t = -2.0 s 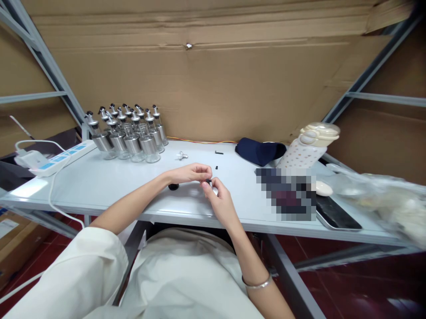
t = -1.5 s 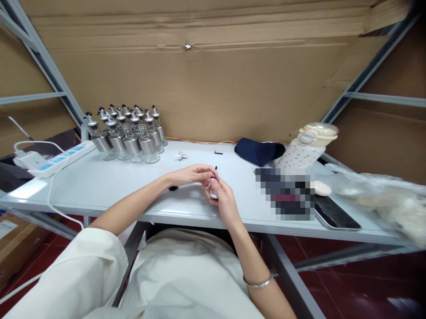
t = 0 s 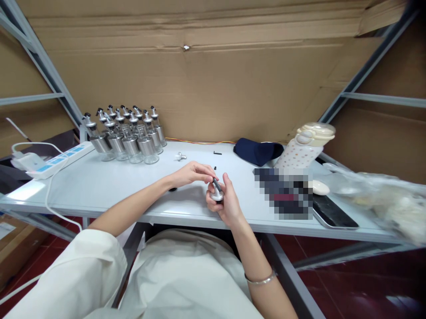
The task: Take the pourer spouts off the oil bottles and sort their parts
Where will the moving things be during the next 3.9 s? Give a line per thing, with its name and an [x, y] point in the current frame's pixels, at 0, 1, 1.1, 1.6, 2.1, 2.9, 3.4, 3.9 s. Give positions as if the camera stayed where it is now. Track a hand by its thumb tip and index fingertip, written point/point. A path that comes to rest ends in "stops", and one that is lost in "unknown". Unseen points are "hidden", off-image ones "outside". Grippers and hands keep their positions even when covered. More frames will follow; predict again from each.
right hand: [223, 170]/[214, 191] [214, 179]/[213, 190] [214, 181]/[214, 191] [216, 178]/[213, 191] [229, 170]/[213, 190] [226, 171]/[213, 190] [215, 178]/[207, 184] [214, 181]/[203, 184]

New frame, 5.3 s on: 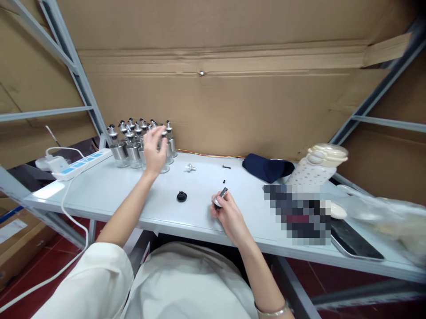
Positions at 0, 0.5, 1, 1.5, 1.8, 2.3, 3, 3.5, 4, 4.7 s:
silver pourer spout with black lever: [220, 198] [218, 200] [229, 191] [224, 165] [222, 168] [220, 173] [220, 173] [183, 146] [130, 143] [129, 142]
glass oil bottle with steel sleeve: [162, 158] [169, 161] [207, 189] [215, 200] [215, 202] [215, 203] [214, 202] [186, 182] [136, 167] [134, 164]
left hand: [169, 141]/[169, 131] [168, 148]/[168, 141] [214, 179]/[210, 166] [232, 201]/[215, 169] [230, 205]/[216, 165] [228, 206]/[215, 175] [229, 206]/[213, 178] [197, 175]/[176, 153] [142, 156]/[126, 145] [151, 146]/[156, 139]
right hand: [217, 197]/[219, 199] [218, 195]/[214, 199] [229, 194]/[233, 188] [226, 177]/[225, 167] [213, 186]/[219, 169] [215, 191]/[215, 178] [217, 187]/[214, 179] [231, 200]/[236, 184] [222, 202]/[224, 189] [213, 205]/[211, 199]

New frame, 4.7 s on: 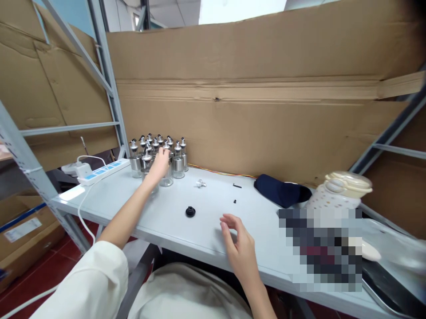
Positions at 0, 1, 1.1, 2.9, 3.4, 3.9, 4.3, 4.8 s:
silver pourer spout with black lever: [147, 155] [162, 151] stops
glass oil bottle with steel sleeve: [149, 175] [164, 172] [164, 173] [161, 169] stops
glass oil bottle with steel sleeve: [166, 172] [177, 172] stops
silver spout body: [200, 184] [200, 184] [200, 184] [200, 184] [201, 184] [222, 203] [224, 197] [226, 195]
left hand: [166, 160]/[171, 154] [167, 162]/[158, 150] [167, 161]/[157, 148] unknown
right hand: [224, 225]/[222, 219] [222, 226]/[222, 217] [222, 226]/[222, 217] [200, 213]/[189, 196] [198, 187]/[199, 184] [220, 198]/[219, 195] [224, 203]/[225, 197] [226, 198]/[228, 194]

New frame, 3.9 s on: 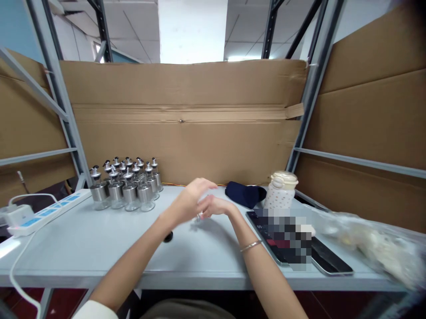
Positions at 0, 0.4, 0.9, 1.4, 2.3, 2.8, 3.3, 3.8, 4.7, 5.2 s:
silver spout body: [198, 218] [199, 211] [200, 209] [199, 207] [199, 199] [199, 200] [200, 202] [201, 206] [199, 207] [197, 202]
left hand: [210, 201]/[215, 195] [200, 212]/[200, 206] [202, 216]/[198, 204] [202, 215]/[199, 205] [201, 206]/[201, 197] [201, 208]/[200, 195] [200, 207]/[195, 188] [201, 213]/[200, 193] [198, 213]/[201, 200] [171, 233]/[174, 229]
right hand: [196, 213]/[195, 210] [199, 217]/[200, 211] [201, 212]/[203, 207] [211, 212]/[210, 210] [203, 199]/[205, 196] [203, 197]/[203, 196] [206, 198]/[197, 196] [206, 202]/[200, 201] [200, 206]/[197, 204] [200, 204]/[203, 201]

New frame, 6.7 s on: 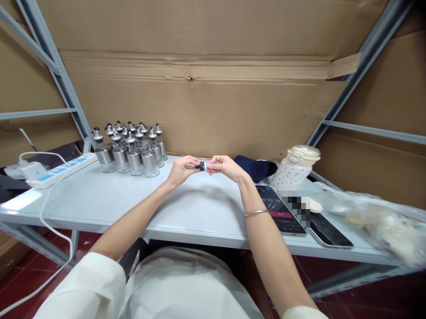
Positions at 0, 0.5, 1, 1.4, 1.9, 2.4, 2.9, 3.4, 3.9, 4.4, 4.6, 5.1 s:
left hand: [202, 170]/[199, 167] [201, 169]/[200, 168] [198, 168]/[199, 160] [201, 169]/[200, 160] [199, 166]/[200, 163] [199, 166]/[196, 165] [199, 169]/[194, 163] [198, 172]/[193, 164] [198, 166]/[193, 160] [202, 168]/[200, 161] [203, 171]/[200, 162] [201, 165]/[197, 164]
right hand: [206, 166]/[211, 166] [204, 167]/[209, 167] [201, 162]/[201, 163] [200, 165]/[200, 164] [202, 164]/[202, 162] [200, 165]/[201, 163] [200, 169]/[201, 167] [201, 172]/[202, 168] [201, 165]/[204, 164] stops

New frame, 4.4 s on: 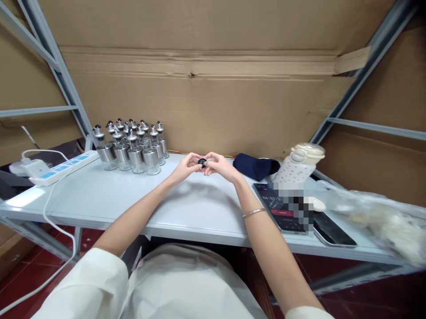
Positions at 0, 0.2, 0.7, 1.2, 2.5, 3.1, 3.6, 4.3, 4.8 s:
small black lever: hidden hidden hidden hidden hidden [218, 167] [217, 172] [207, 154] [205, 155]
left hand: [204, 166]/[202, 159] [205, 169]/[202, 160] [203, 163]/[199, 162] [203, 163]/[197, 164] [202, 167]/[199, 159] [199, 167]/[199, 156] [201, 168]/[197, 156] [203, 173]/[201, 156] [204, 176]/[203, 154]
right hand: [203, 165]/[205, 161] [204, 167]/[206, 161] [202, 162]/[203, 161] [199, 165]/[202, 164] [202, 167]/[205, 161] [219, 159]/[214, 152] [216, 174]/[214, 174] [210, 153]/[208, 153] [207, 154]/[206, 156]

